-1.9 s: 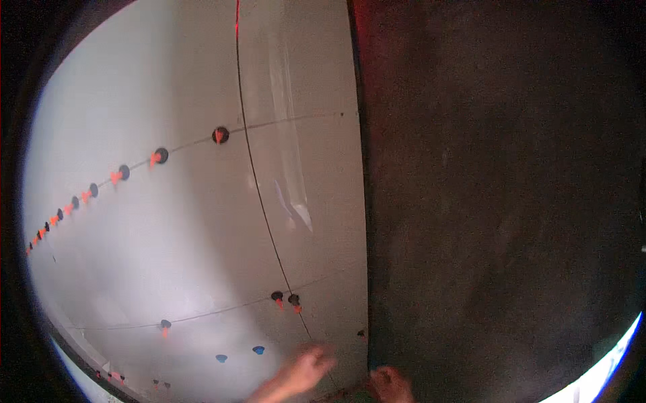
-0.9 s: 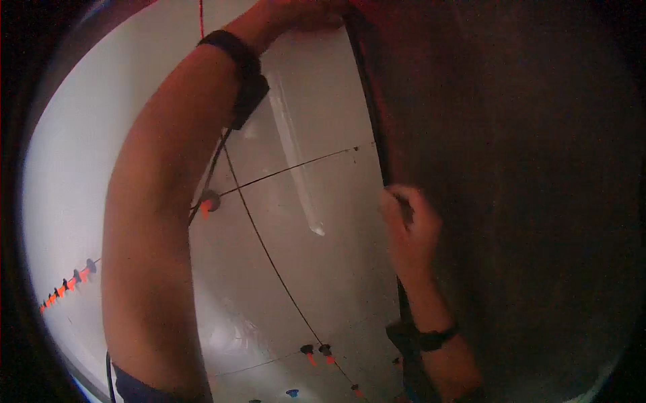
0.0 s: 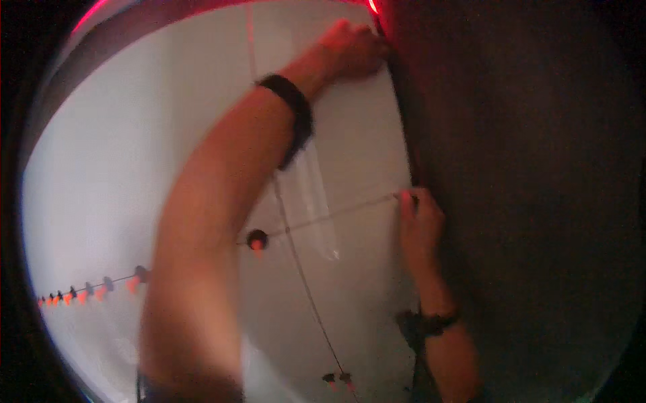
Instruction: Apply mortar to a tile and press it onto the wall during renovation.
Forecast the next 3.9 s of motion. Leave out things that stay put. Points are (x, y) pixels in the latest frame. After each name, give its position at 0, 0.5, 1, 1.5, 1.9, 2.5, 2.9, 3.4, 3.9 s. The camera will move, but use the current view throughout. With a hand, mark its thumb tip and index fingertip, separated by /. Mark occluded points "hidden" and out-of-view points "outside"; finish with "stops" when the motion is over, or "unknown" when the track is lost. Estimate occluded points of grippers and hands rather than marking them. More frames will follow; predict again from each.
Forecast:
narrow glossy white tile: (331, 106) (336, 103) (330, 110) (323, 121) (325, 124) (272, 140) (268, 110) (293, 99) (296, 100)
left hand: (373, 61)/(378, 46) (379, 68)/(385, 51) (368, 70)/(379, 59) (370, 57)/(381, 43) (371, 60)/(379, 45) (230, 101)/(243, 67) (206, 134)/(195, 80) (231, 116)/(225, 60) (226, 55)/(221, 19)
right hand: (401, 192)/(406, 192) (404, 192)/(409, 193) (398, 193)/(403, 194) (399, 191)/(403, 190) (400, 192)/(404, 192) (312, 229)/(322, 209) (274, 249)/(279, 215) (309, 257)/(319, 218) (310, 260)/(322, 221)

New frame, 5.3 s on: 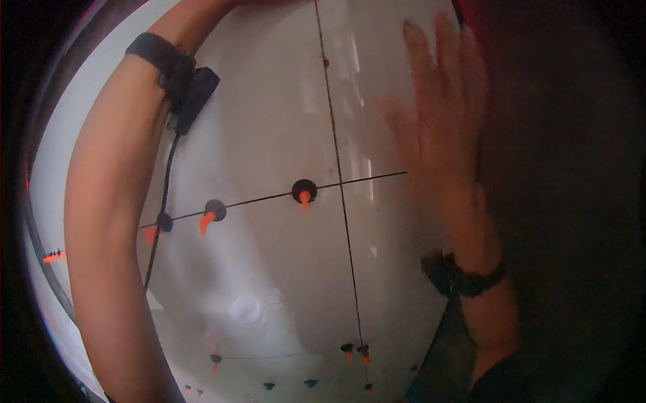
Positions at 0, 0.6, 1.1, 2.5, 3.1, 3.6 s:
narrow glossy white tile: (389, 65) (396, 56) (411, 57) outside outside (381, 22)
right hand: (380, 106)/(410, 40) outside outside (306, 289)/(371, 68) unknown

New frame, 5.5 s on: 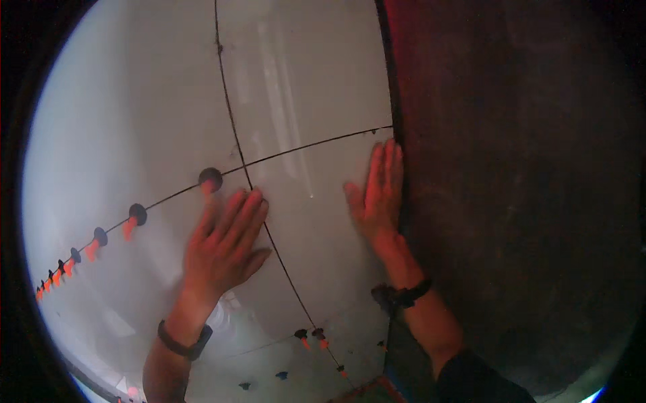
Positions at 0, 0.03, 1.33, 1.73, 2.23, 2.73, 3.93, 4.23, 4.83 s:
narrow glossy white tile: (303, 50) (303, 50) (308, 30) (314, 28) (323, 26) (300, 12) (313, 24) (311, 20) (318, 23)
left hand: (263, 252)/(266, 205) (262, 252)/(265, 206) (260, 237)/(267, 219) (265, 236)/(272, 214) (269, 234)/(280, 210) (262, 331)/(266, 316) (198, 143)/(196, 67) (232, 121)/(241, 50) unknown
right hand: (349, 182)/(384, 145) (349, 183)/(383, 146) (264, 187)/(251, 134) (250, 134)/(246, 78) outside (377, 187)/(352, 180) (188, 26)/outside (200, 2)/outside outside

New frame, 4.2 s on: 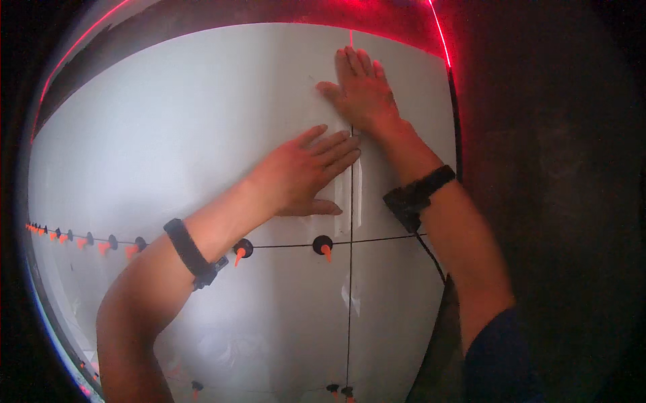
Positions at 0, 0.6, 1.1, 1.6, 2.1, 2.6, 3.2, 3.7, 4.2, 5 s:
narrow glossy white tile: (407, 134) (408, 134) (407, 136) (405, 149) (410, 164) (410, 164) (397, 162) (392, 165) (389, 160) (392, 152)
right hand: (320, 86)/(345, 50) (352, 75)/(365, 47) (369, 87)/(379, 60) (414, 126)/(419, 101) (450, 257)/(459, 237) (433, 282)/(435, 272) (429, 309)/(430, 301) (418, 304)/(419, 296) (416, 307)/(420, 297) (421, 311)/(423, 306)

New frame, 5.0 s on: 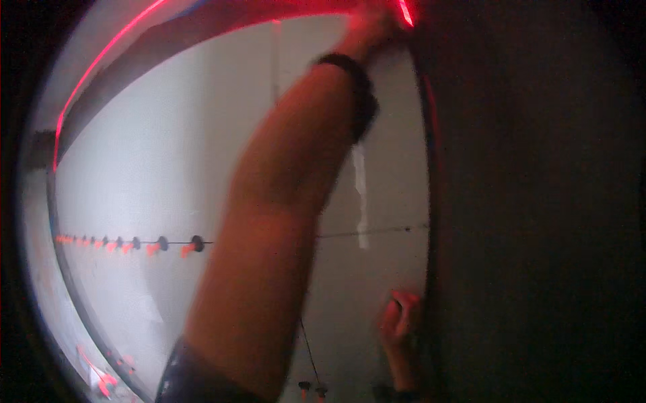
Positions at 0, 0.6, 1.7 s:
narrow glossy white tile: (353, 116) (348, 107) (333, 101)
left hand: (428, 40)/(421, 25) (405, 27)/(385, 5) (270, 77)/(264, 34)

